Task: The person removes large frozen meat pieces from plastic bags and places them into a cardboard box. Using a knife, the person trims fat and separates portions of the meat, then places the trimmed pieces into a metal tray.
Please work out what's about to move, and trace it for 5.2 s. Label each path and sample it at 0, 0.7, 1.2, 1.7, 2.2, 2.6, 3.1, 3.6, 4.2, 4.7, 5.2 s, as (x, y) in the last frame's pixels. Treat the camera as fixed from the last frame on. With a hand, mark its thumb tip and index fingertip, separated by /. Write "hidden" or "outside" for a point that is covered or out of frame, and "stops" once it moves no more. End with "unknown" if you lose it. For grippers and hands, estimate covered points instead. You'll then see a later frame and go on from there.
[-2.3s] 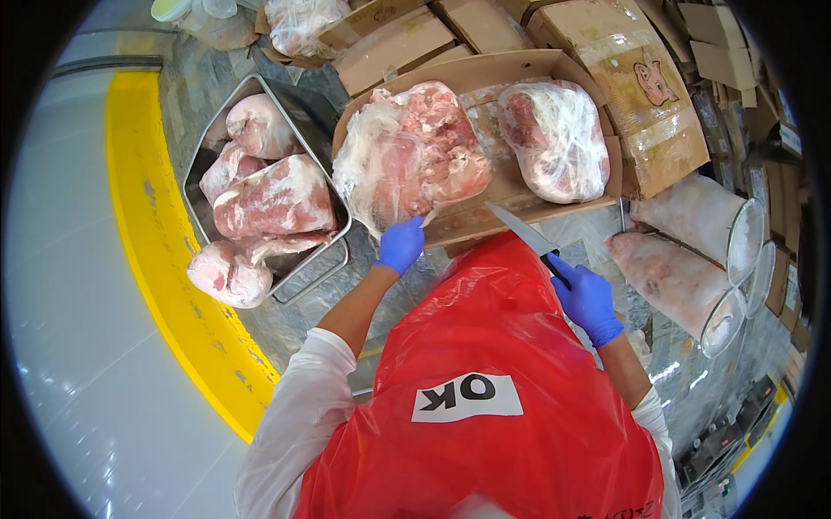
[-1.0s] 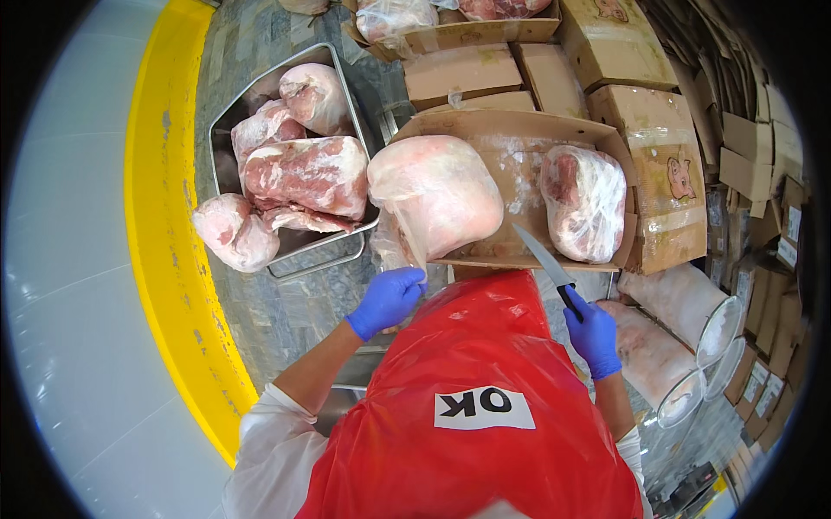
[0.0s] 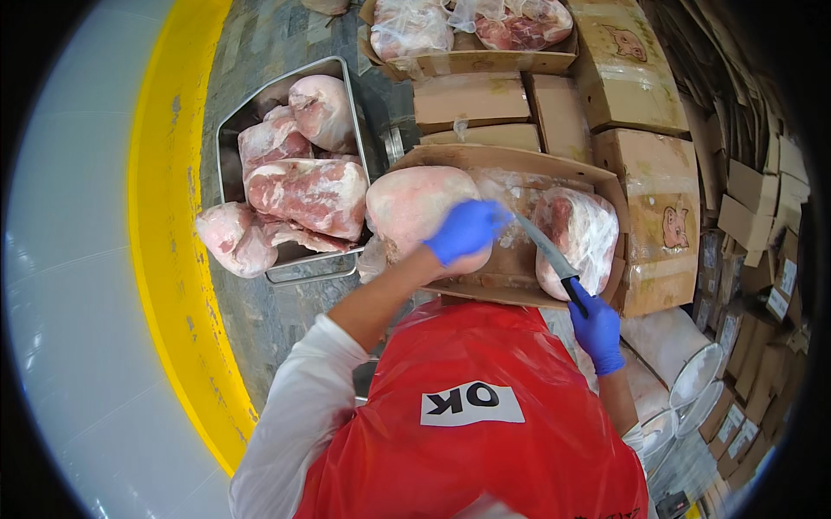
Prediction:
black-handled knife: (560, 263) (578, 201) (642, 190) stops
large pork leg with pale skin: (423, 214) (440, 217) (437, 221) (431, 221) (456, 230) (477, 229) (451, 207) (431, 212) (431, 211) (430, 210) (439, 215)
clear plastic bag: (387, 247) (418, 263) (412, 278) (416, 276) (437, 279) (469, 249) (408, 276) (346, 262) (402, 254) (402, 259) (409, 257)
left hand: (497, 222)/(487, 224) (431, 267)/(445, 272) (465, 286)/(455, 288) (485, 290)/(465, 250) (477, 303)/(475, 284) (470, 256)/(470, 253) (375, 294)/(381, 287) (287, 275)/(298, 258) (415, 273)/(400, 267) (401, 257)/(396, 252) (413, 263)/(405, 255)
right hand: (573, 306)/(575, 282) (592, 243)/(600, 217) (634, 216)/(648, 204) (489, 267)/(485, 264) (491, 299)/(485, 297) (491, 245)/(476, 245) (467, 264)/(459, 220) (457, 242)/(463, 214) (458, 244)/(459, 227) (457, 246)/(451, 238) (457, 243)/(453, 251)

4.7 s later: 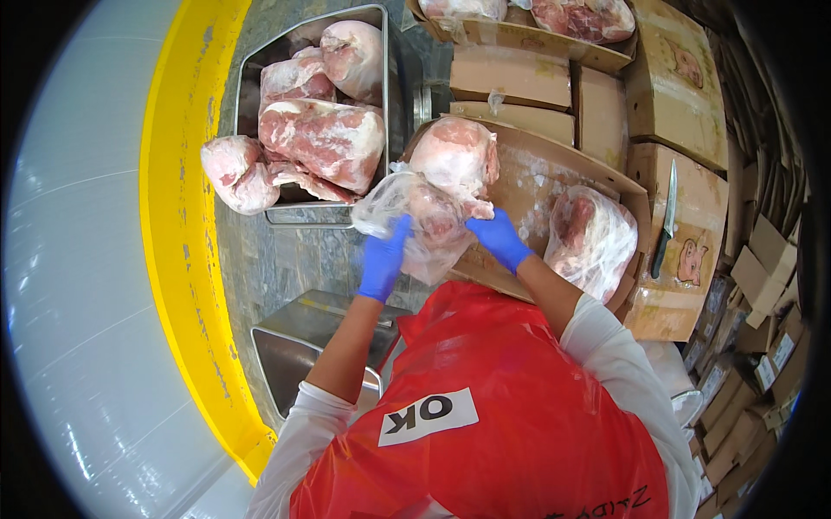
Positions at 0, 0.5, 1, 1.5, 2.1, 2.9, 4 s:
large pork leg with pale skin: (448, 178) (457, 184) (449, 181) (445, 181) (446, 176) (460, 181) (473, 190)
clear plastic bag: (408, 222) (415, 221) (405, 208) (415, 224) (419, 214) (420, 208) (388, 256)
left hand: (407, 219)/(403, 213) (418, 228)/(411, 218) (368, 198)/(375, 198) (442, 242)/(430, 250) (436, 227)/(439, 222) (404, 221)/(416, 221) (334, 280)/(345, 282)
right hand: (468, 221)/(464, 211) (469, 218)/(463, 226) (466, 228)/(472, 222) (451, 280)/(453, 272) (475, 237)/(476, 223) (414, 256)/(405, 254) (472, 265)/(466, 253)

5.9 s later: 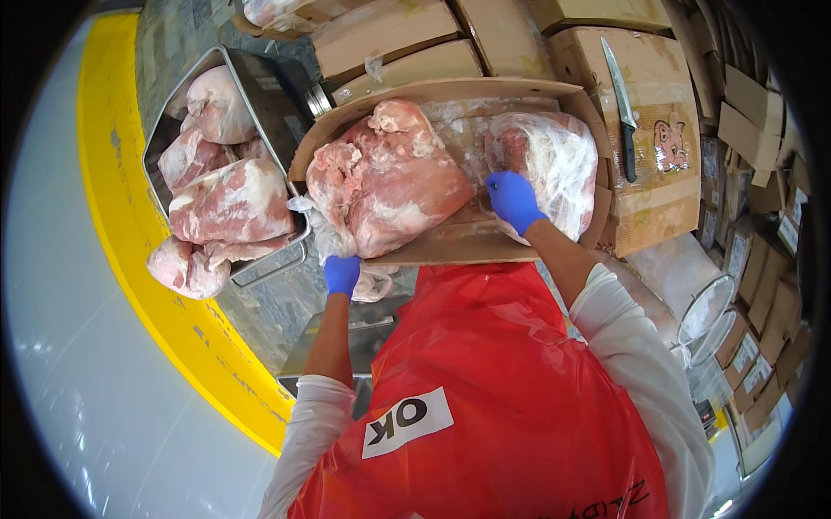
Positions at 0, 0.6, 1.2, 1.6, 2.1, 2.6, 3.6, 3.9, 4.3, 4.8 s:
clear plastic bag: (338, 243) (331, 236) (334, 238) (332, 239) (336, 237) (338, 242) (347, 263) (356, 261) (360, 260) (353, 253)
left hand: (357, 256)/(346, 260) (346, 256)/(340, 259) (347, 255)/(342, 256) (349, 255)/(345, 257) (351, 253)/(347, 256) (356, 262)/(351, 265) (342, 282)/(314, 260) (385, 268)/(373, 264) (381, 266)/(380, 258) (382, 262)/(378, 262)
right hand: (490, 181)/(490, 176) (474, 185)/(474, 186) (487, 165)/(486, 165) (473, 184)/(472, 185) (480, 107)/(473, 108) (480, 119)/(482, 98) (539, 153)/(535, 144) (517, 139)/(508, 121) (507, 109)/(505, 87) (544, 103)/(537, 94)

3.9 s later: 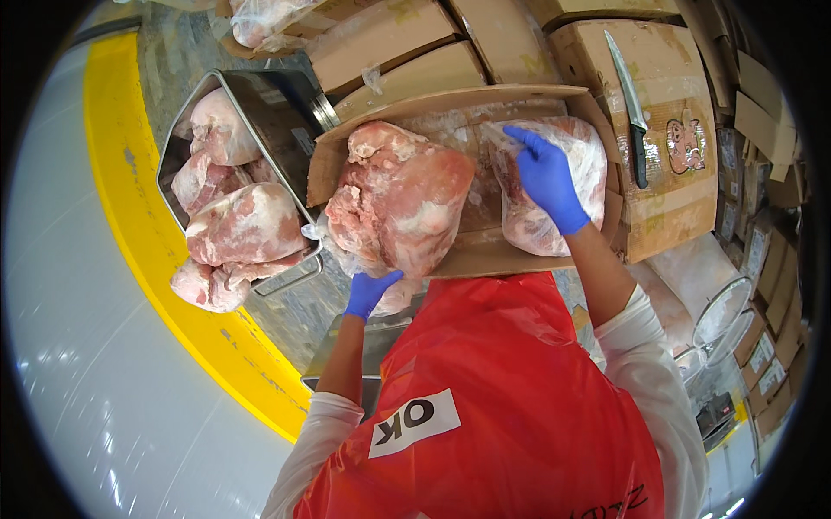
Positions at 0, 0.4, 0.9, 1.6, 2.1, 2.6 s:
large pork leg with pale skin: (399, 197) (402, 196) (403, 195) (404, 193) (396, 152) (362, 134)
clear plastic bag: (370, 272) (373, 272) (368, 263) (379, 265) (363, 187) (313, 161)
left hand: (398, 279)/(387, 274) (393, 277)/(393, 269) (396, 270)/(393, 271) (380, 257)/(374, 238) (317, 126)/(320, 121) (287, 143)/(271, 122)
right hand: (519, 153)/(510, 133) (508, 120)/(505, 97) (547, 111)/(540, 101) (552, 203)/(543, 205) (494, 203)/(501, 182) (412, 152)/(408, 89)

